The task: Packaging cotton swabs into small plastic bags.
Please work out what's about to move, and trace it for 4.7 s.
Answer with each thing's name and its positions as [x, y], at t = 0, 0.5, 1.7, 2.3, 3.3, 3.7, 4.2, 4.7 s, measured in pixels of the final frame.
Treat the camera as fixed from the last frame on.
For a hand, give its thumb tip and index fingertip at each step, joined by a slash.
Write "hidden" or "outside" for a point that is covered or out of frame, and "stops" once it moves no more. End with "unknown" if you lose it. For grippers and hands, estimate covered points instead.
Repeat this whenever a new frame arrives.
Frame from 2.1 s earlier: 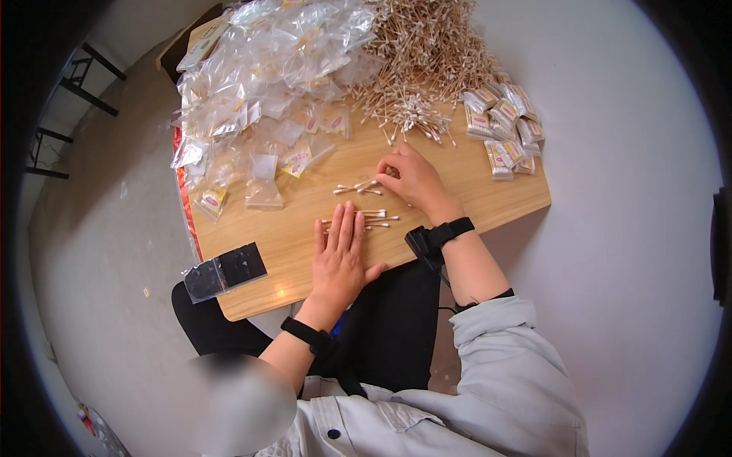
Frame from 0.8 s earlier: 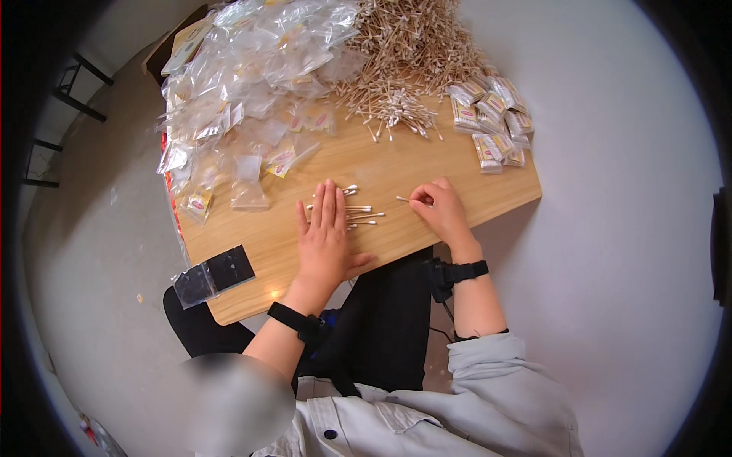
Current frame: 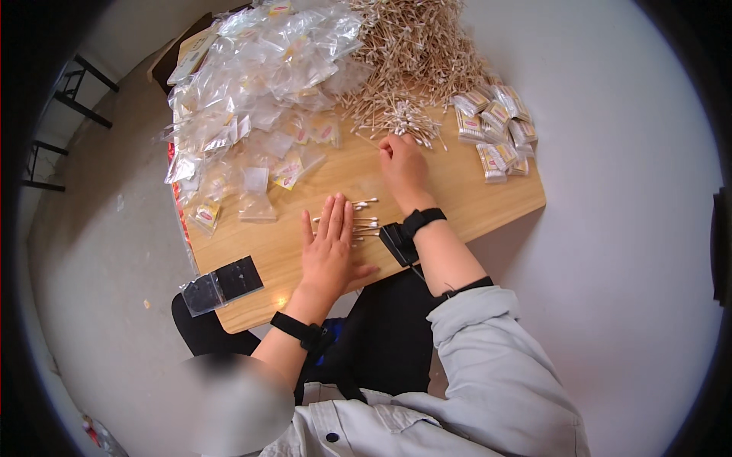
first bunch of cotton swabs: [356, 223] hidden [355, 222] [343, 226] [334, 230] stops
right hand: [382, 152]/[384, 145] [376, 195]/[376, 187] [361, 205]/[358, 198] [371, 204]/[368, 185] [382, 201]/[374, 185] [362, 226]/[368, 201] [336, 209]/[337, 189] [346, 204]/[355, 187]

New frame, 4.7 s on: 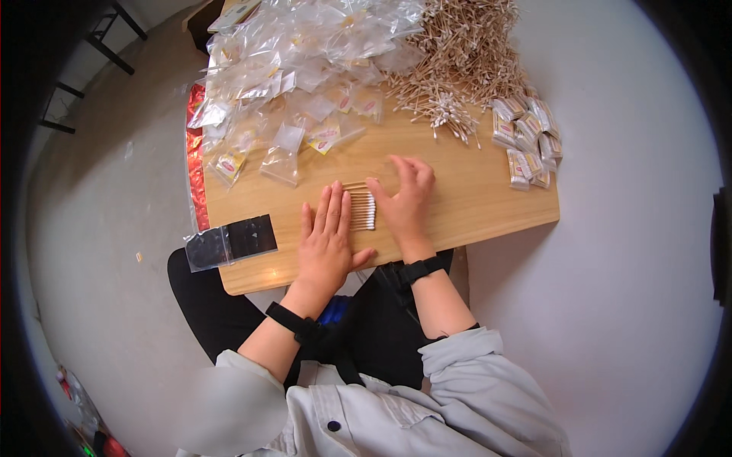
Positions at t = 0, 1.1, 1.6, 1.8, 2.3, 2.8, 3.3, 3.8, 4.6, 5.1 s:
first bunch of cotton swabs: [356, 207] [267, 231] [268, 232] [269, 233] [258, 234] [256, 234] [247, 237] stops
left hand: [374, 251]/[344, 192] [296, 263]/[254, 214] [301, 266]/[259, 217] [302, 266]/[260, 217] [242, 252]/[227, 244] [232, 244]/[227, 245] [230, 243]/[224, 248] [235, 233]/[225, 241] [227, 234]/[224, 241] [229, 236]/[227, 241]
right hand: [376, 180]/[389, 165] [287, 196]/[290, 175] [275, 202]/[266, 173] [275, 200]/[269, 172] [272, 198]/[264, 173] [270, 199]/[261, 174] [258, 204]/[251, 180] [256, 206]/[247, 183] stops

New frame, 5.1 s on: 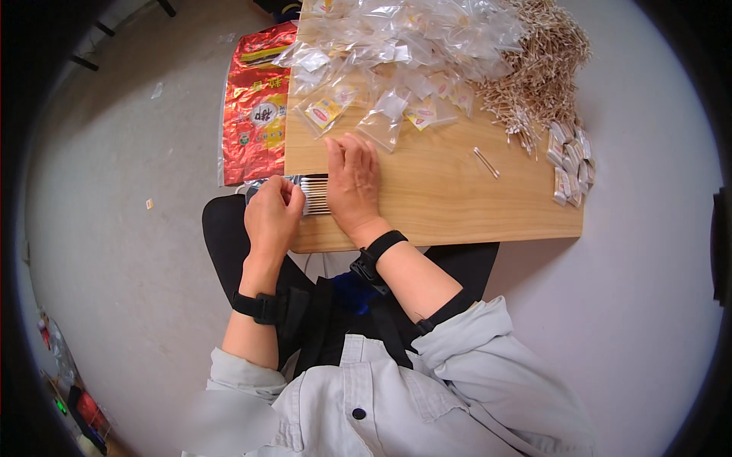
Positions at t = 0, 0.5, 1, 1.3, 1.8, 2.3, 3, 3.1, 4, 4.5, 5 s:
first bunch of cotton swabs: [317, 194] [307, 196] [303, 194] [299, 194] stops
second bunch of cotton swabs: hidden hidden hidden hidden hidden hidden hidden hidden [506, 123] [516, 126] [482, 144]
left hand: [296, 189]/[290, 194] [272, 184]/[245, 168] [271, 178]/[270, 179] [274, 177]/[275, 181] [272, 178]/[275, 182] [274, 181]/[276, 185] [228, 192]/[231, 192] [219, 200]/[207, 195] unknown
right hand: [332, 165]/[331, 138] [318, 166]/[316, 139] [316, 163]/[311, 137] [316, 165]/[313, 138] [333, 179]/[340, 159] [322, 182]/[332, 157] [395, 162]/[406, 144] [442, 164]/[466, 146] [501, 125]/[516, 117] [519, 130]/[522, 125] [486, 151]/[488, 144]

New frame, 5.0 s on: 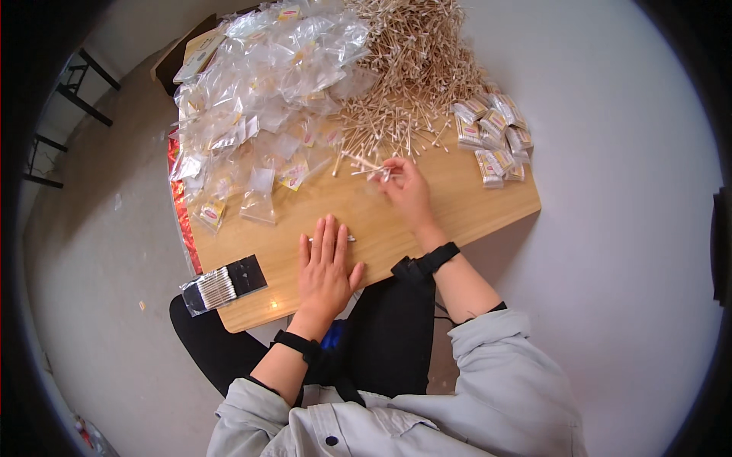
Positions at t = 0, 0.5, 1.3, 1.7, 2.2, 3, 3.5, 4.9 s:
second bunch of cotton swabs: [375, 169] [357, 180] [357, 204] [356, 196] [339, 205] [340, 218] [349, 236] [343, 230]
right hand: [382, 175]/[381, 166] [360, 182]/[372, 172] [380, 199]/[377, 189] [366, 201]/[370, 193] [347, 213]/[344, 194] [350, 200]/[365, 182] [363, 199]/[365, 190] [373, 164]/[381, 164]

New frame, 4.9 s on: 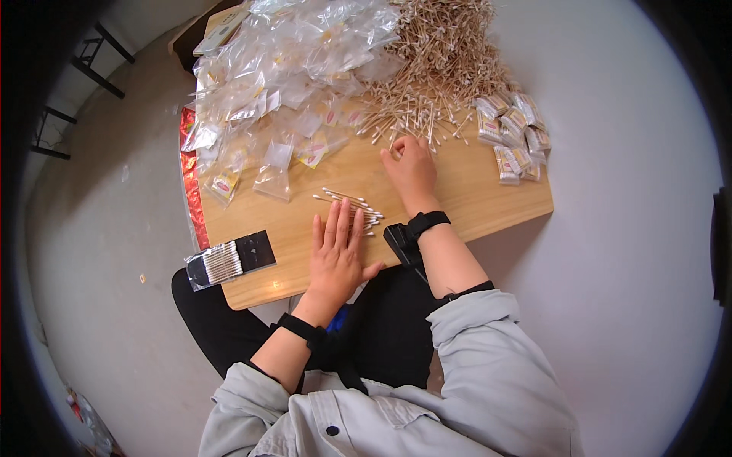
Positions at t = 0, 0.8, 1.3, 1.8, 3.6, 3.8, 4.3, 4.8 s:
right hand: [390, 149]/[398, 150] [368, 177]/[367, 169] [374, 175]/[378, 174] [398, 188]/[392, 183] [392, 192]/[387, 175] [377, 195]/[368, 178] [392, 175]/[376, 166] [355, 199]/[351, 189]

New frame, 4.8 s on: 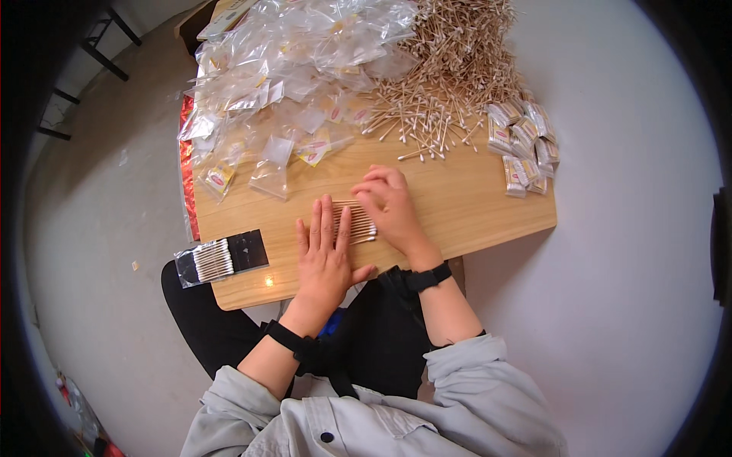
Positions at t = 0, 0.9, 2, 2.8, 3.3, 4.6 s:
second bunch of cotton swabs: [356, 223] [355, 220] [348, 220] [343, 224] [346, 223] [268, 243]
left hand: [374, 269]/[342, 206] [377, 271]/[338, 208] [360, 262]/[309, 199] [358, 259]/[316, 203] [368, 269]/[330, 209] [299, 277]/[250, 226]
right hand: [358, 201]/[355, 190] [371, 200]/[376, 192] [379, 191]/[369, 172] [388, 196]/[374, 176] [360, 198]/[361, 187] [291, 209]/[294, 184]

